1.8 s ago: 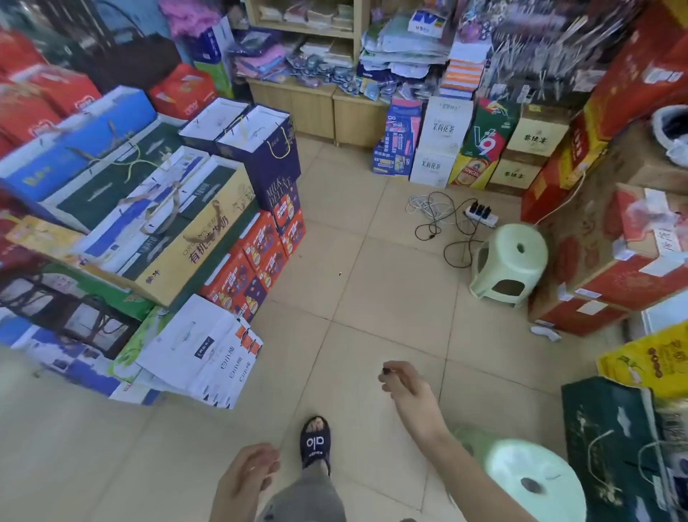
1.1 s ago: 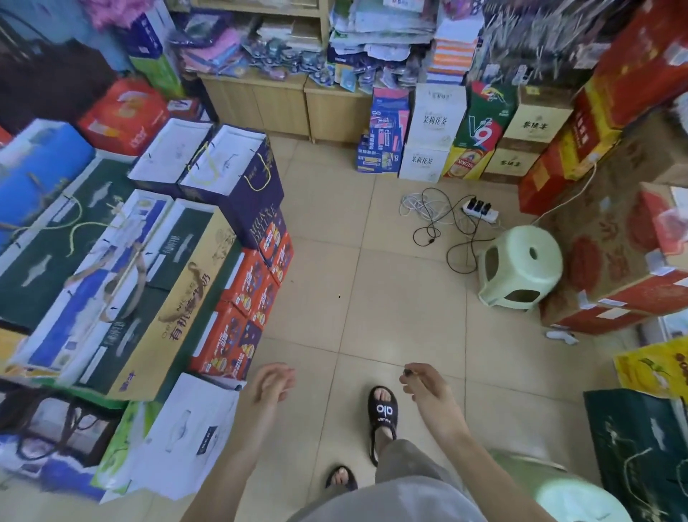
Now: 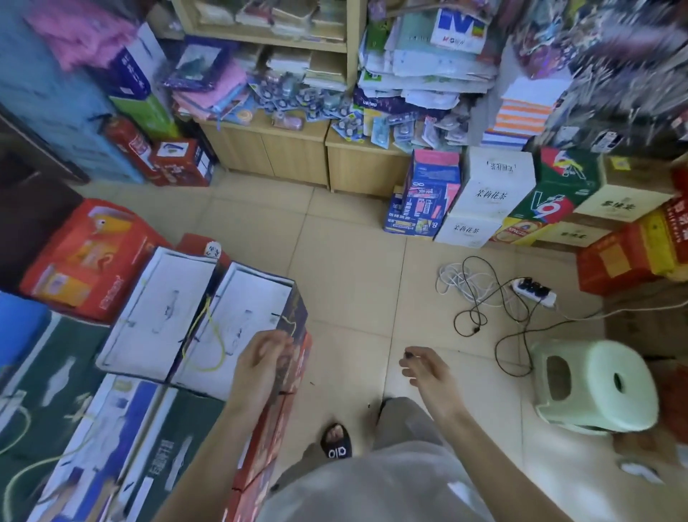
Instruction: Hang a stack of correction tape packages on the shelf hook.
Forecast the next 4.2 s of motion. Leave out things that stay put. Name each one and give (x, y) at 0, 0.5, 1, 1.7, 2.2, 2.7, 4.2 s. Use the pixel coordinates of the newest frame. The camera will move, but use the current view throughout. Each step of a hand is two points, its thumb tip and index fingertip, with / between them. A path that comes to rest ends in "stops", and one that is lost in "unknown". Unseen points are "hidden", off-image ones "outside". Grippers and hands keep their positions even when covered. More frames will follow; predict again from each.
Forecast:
stack of holographic correction tape packages: (327, 100) (327, 100) (327, 100) (327, 100) (327, 100) (327, 100) (294, 83)
left hand: (289, 337)/(290, 340) (293, 201)/(295, 209) (283, 122)/(288, 123) (281, 52)/(285, 50) (262, 38)/(266, 35) (275, 53)/(274, 48) (276, 75)/(274, 79)
right hand: (408, 361)/(402, 358) (375, 193)/(371, 189) (351, 97)/(345, 101) (340, 43)/(336, 43) (309, 24)/(309, 25) (309, 63)/(311, 76) (291, 78)/(295, 85)

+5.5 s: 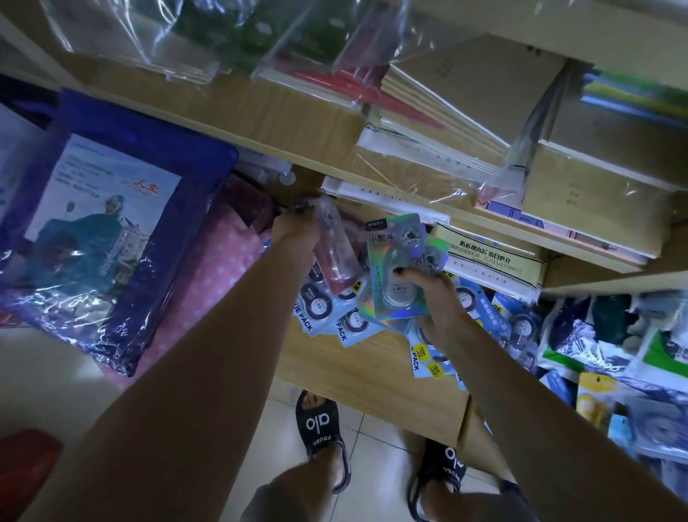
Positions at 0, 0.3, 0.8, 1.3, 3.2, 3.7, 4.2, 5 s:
stack of holographic correction tape packages: (400, 274) (403, 269) (429, 308) hidden hidden hidden hidden hidden
left hand: (313, 213)/(307, 219) (301, 224)/(284, 211) (298, 236)/(300, 255) unknown
right hand: (391, 274)/(394, 268) (397, 269)/(397, 260) (432, 325)/(414, 309) unknown

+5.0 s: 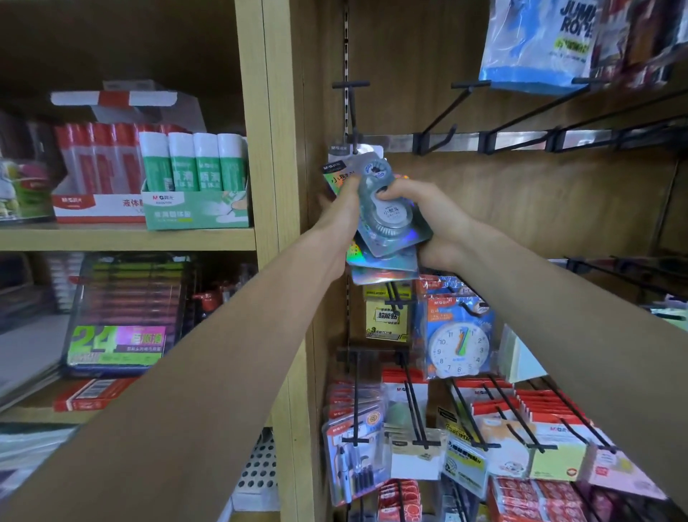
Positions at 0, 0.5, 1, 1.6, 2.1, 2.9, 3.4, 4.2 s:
stack of holographic correction tape packages: (380, 215) (384, 231) (378, 233) (386, 242) (379, 227) (375, 216) (380, 226) (379, 244)
right hand: (376, 201)/(369, 209) (378, 221)/(365, 224) (385, 243)/(365, 217) (390, 257)/(376, 227) (379, 239)/(371, 223) (368, 199)/(359, 204) (376, 220)/(362, 215) (375, 263)/(360, 261)

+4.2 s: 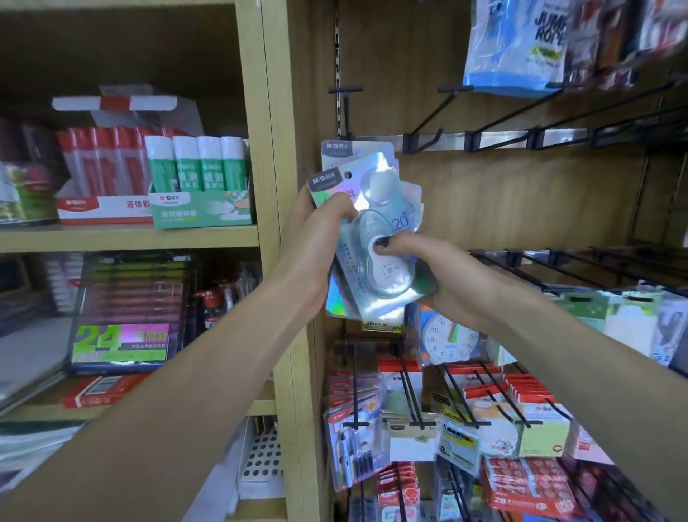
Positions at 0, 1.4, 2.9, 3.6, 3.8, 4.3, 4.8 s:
stack of holographic correction tape packages: (375, 237) (367, 220) (365, 219) (361, 205) stops
left hand: (352, 220)/(355, 200) (357, 190)/(334, 152) (364, 203)/(353, 201) (354, 210)/(338, 158) (354, 205)/(330, 151) (354, 192)/(335, 152) (358, 200)/(343, 190)
right hand: (372, 255)/(357, 253) (366, 232)/(368, 201) (365, 223)/(344, 219) (362, 223)/(368, 190) (362, 221)/(368, 182) (363, 212)/(360, 180) (353, 216)/(349, 198)

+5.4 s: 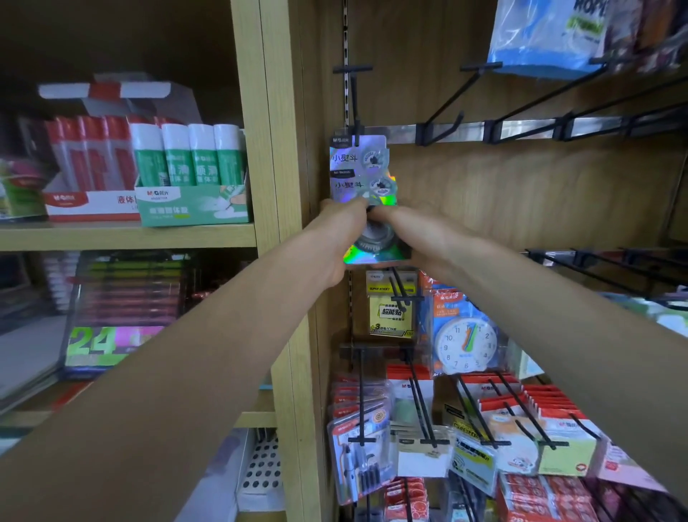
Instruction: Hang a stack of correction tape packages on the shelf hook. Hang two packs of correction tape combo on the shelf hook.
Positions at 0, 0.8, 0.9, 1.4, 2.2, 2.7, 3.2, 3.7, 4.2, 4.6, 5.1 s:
stack of holographic correction tape packages: (369, 207) (363, 176) (364, 183) (362, 181) (352, 187) stops
left hand: (374, 198)/(359, 204) (349, 181)/(350, 174) (347, 189)/(348, 174) (370, 214)/(356, 196) (370, 262)/(364, 228) outside outside outside outside outside outside
right hand: (352, 214)/(354, 215) (356, 187)/(368, 172) (354, 187)/(364, 177) (354, 194)/(359, 192) (389, 218)/(400, 200) outside outside outside outside outside outside

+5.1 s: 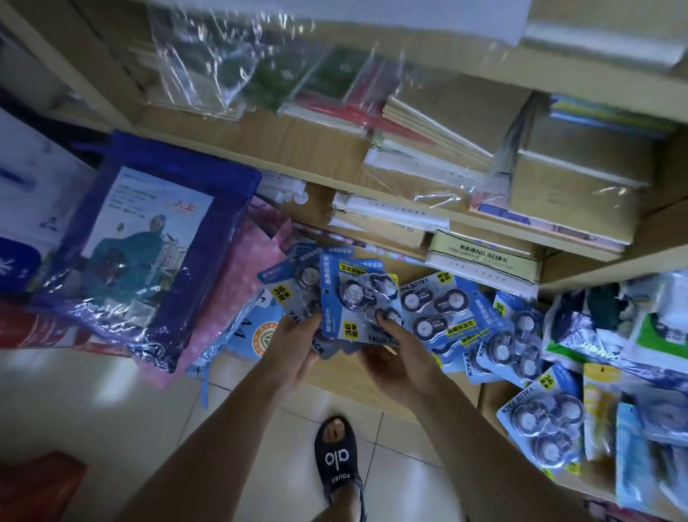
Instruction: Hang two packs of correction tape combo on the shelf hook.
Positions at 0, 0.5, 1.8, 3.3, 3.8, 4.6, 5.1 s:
blue correction tape value packs: (342, 300) (378, 301) hidden hidden hidden hidden hidden
left hand: (331, 316)/(335, 311) (409, 358)/(400, 306) unknown
right hand: (371, 322)/(367, 327) (472, 345)/(490, 312) unknown

